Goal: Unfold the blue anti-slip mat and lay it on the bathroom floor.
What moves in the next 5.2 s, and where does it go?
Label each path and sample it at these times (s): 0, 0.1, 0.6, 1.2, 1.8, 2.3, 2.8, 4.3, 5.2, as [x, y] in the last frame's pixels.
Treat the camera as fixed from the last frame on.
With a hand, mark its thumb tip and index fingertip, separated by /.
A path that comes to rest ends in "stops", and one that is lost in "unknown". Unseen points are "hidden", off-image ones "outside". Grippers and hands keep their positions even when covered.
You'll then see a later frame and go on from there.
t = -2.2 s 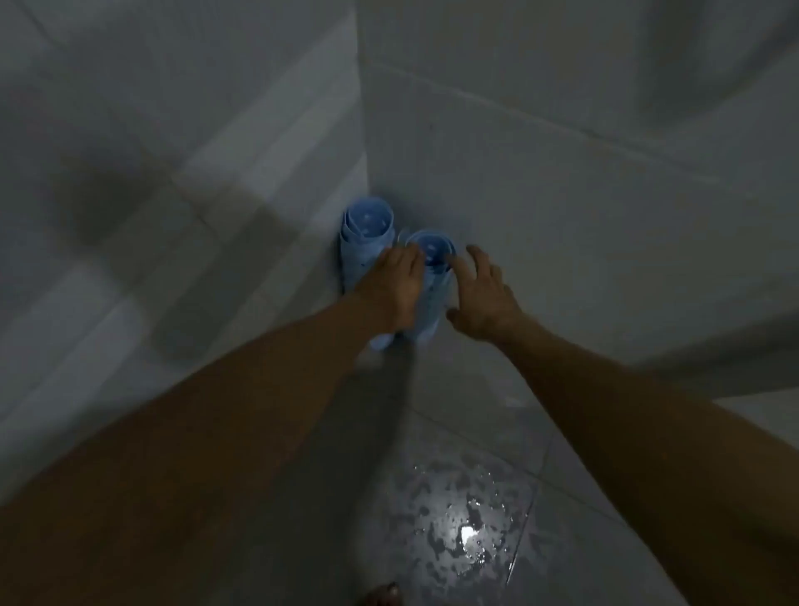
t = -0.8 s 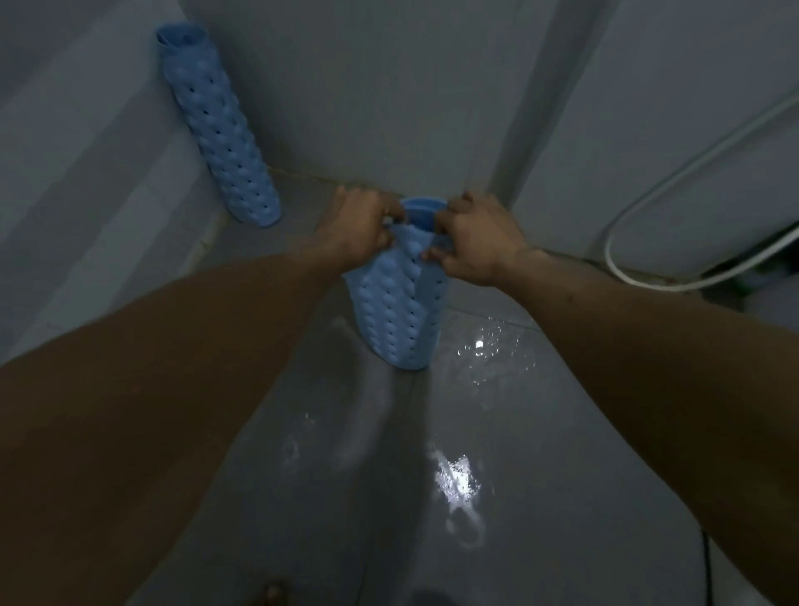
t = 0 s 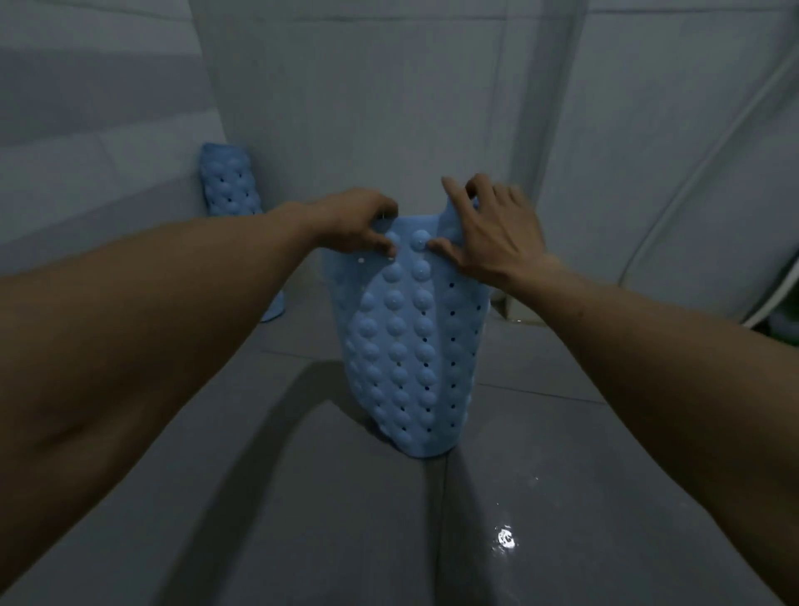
blue anti-slip mat: [409, 331] [409, 335] [351, 279] [429, 340] [421, 461] [432, 482] [440, 464] [467, 442] [452, 426]
left hand: [398, 252]/[384, 232] [398, 255]/[382, 235] [294, 198]/[284, 181] [295, 199]/[283, 175] [339, 333]/[326, 314] [384, 408]/[372, 373] [425, 423]/[411, 388] [438, 392]/[421, 375] [363, 376]/[358, 354]
right hand: [431, 238]/[453, 178] [434, 245]/[449, 180] [500, 270]/[496, 214] [510, 232]/[543, 227] [495, 349]/[527, 341] [511, 459]/[520, 427] [518, 459]/[536, 430] [525, 429]/[541, 407] [379, 377]/[401, 359]

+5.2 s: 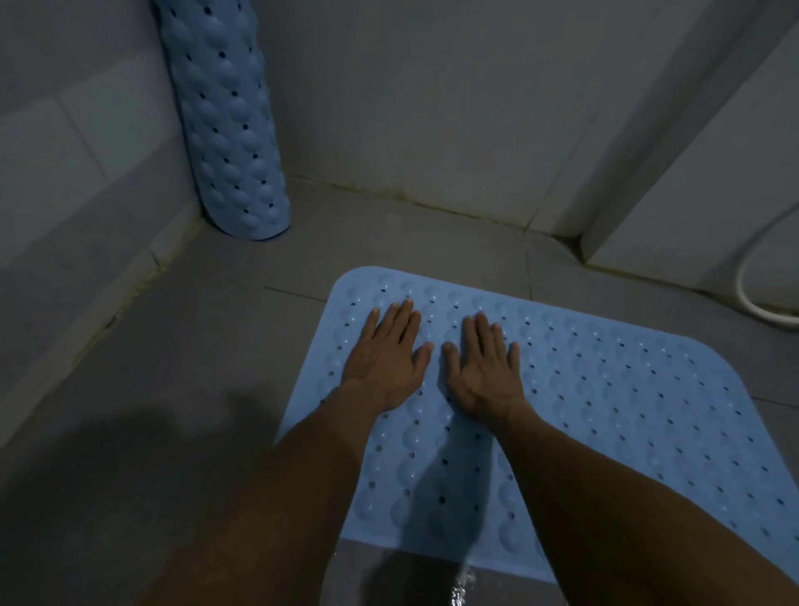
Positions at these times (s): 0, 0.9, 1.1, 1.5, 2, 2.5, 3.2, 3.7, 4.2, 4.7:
left hand: [429, 343]/[414, 305] [425, 343]/[412, 310] [428, 345]/[413, 311] [491, 352]/[475, 311] [624, 381]/[603, 346] [619, 381]/[597, 347] [618, 379]/[600, 343] [597, 398]/[573, 365] [540, 432]/[520, 391] [539, 430]/[527, 392]
right hand: [448, 344]/[472, 316] [454, 342]/[478, 317] [455, 343]/[478, 318] [543, 365]/[552, 336] [684, 396]/[689, 367] [677, 394]/[686, 364] [677, 394]/[687, 365] [674, 392]/[682, 365] [582, 442]/[595, 403] [588, 444]/[598, 408]

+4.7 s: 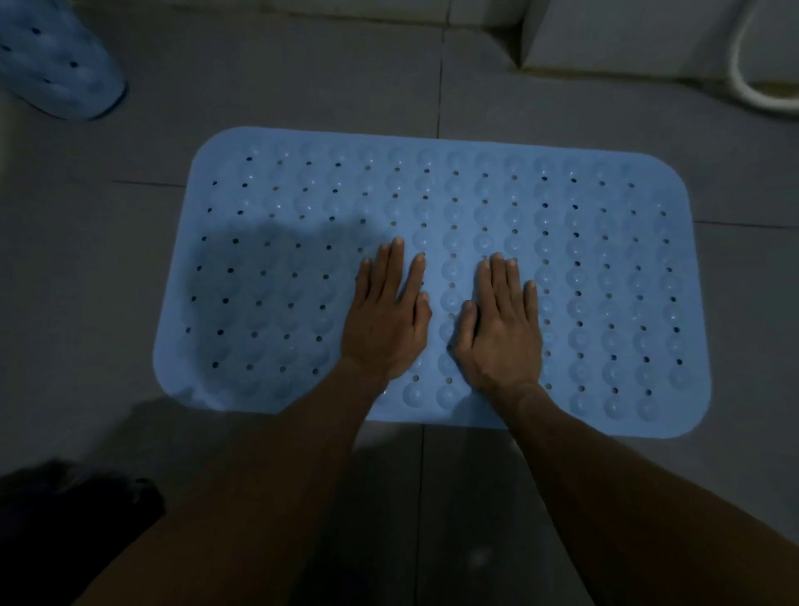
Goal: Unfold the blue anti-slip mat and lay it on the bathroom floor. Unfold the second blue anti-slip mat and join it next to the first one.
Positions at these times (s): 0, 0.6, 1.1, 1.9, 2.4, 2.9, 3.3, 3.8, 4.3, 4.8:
blue anti-slip mat: [56, 62] [56, 62] [56, 62] [56, 62] [56, 62] [56, 62] outside outside [357, 73] [280, 110]
left hand: [420, 296]/[414, 257] [421, 295]/[414, 256] [420, 300]/[412, 261] [134, 104]/[76, 1] outside outside outside outside unknown
right hand: [470, 304]/[492, 263] [469, 306]/[493, 260] [468, 306]/[493, 260] [280, 7]/outside outside outside outside unknown

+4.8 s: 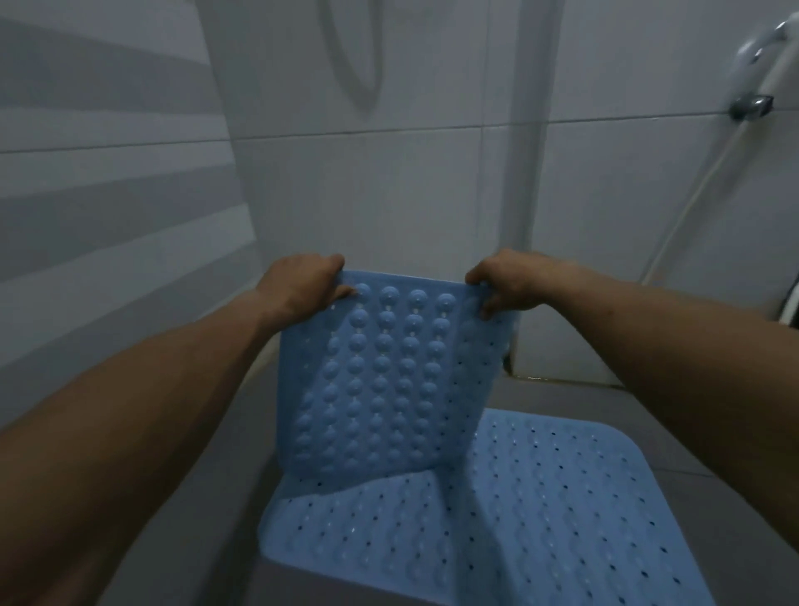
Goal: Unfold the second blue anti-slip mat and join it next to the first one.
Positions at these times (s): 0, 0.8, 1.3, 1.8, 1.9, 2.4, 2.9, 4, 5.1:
blue anti-slip mat: [385, 375] [335, 434] [353, 437] [402, 553] outside outside outside outside outside
left hand: [356, 287]/[330, 275] [211, 343]/[194, 333] [194, 350]/[204, 340] [268, 363]/[275, 353] [270, 410]/[283, 394] [279, 520]/[279, 510] [383, 590]/[369, 535] outside/[361, 597] outside/[370, 593]
right hand: [482, 318]/[469, 295] [493, 377]/[493, 348] [505, 343]/[533, 324] [549, 420]/[593, 393] [584, 475]/[629, 450] outside/[635, 578] outside/[517, 577] outside outside

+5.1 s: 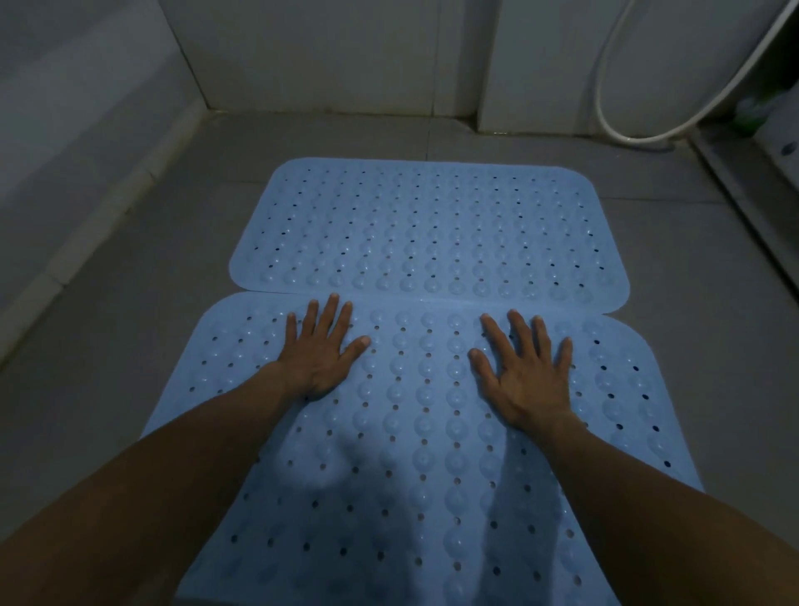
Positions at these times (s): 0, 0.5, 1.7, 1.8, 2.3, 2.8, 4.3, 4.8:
left hand: [364, 337]/[347, 301] [360, 337]/[345, 301] [273, 358]/[272, 331] [271, 357]/[271, 330] [264, 360]/[270, 326] [264, 363]/[270, 327] [491, 379]/[482, 344] [489, 376]/[477, 343]
right hand: [475, 351]/[491, 314] [475, 352]/[491, 315] [328, 358]/[357, 327] [331, 359]/[358, 328] [336, 360]/[359, 325] [337, 363]/[359, 325] [561, 388]/[571, 351] [561, 390]/[575, 351]

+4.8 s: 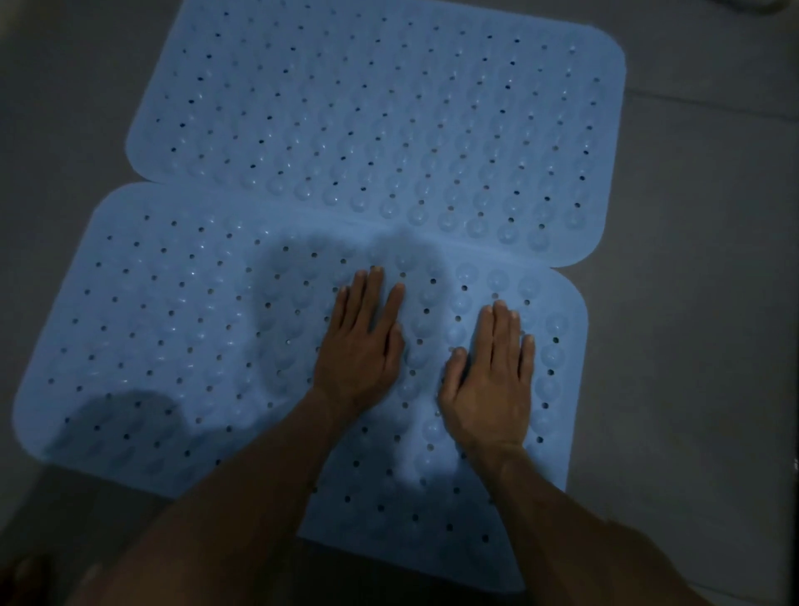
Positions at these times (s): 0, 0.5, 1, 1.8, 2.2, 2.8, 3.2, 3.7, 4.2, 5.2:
left hand: [393, 324]/[391, 284] [394, 327]/[393, 285] [403, 333]/[396, 289] [239, 377]/[237, 329] [249, 376]/[236, 326] [259, 378]/[244, 330] [255, 375]/[243, 328] [255, 377]/[244, 328] [228, 375]/[229, 322] unknown
right hand: [465, 351]/[498, 311] [465, 351]/[497, 310] [459, 352]/[491, 310] [290, 387]/[325, 347] [292, 384]/[326, 343] [296, 383]/[333, 345] [294, 385]/[331, 343] [295, 383]/[334, 346] [275, 365]/[331, 331] unknown

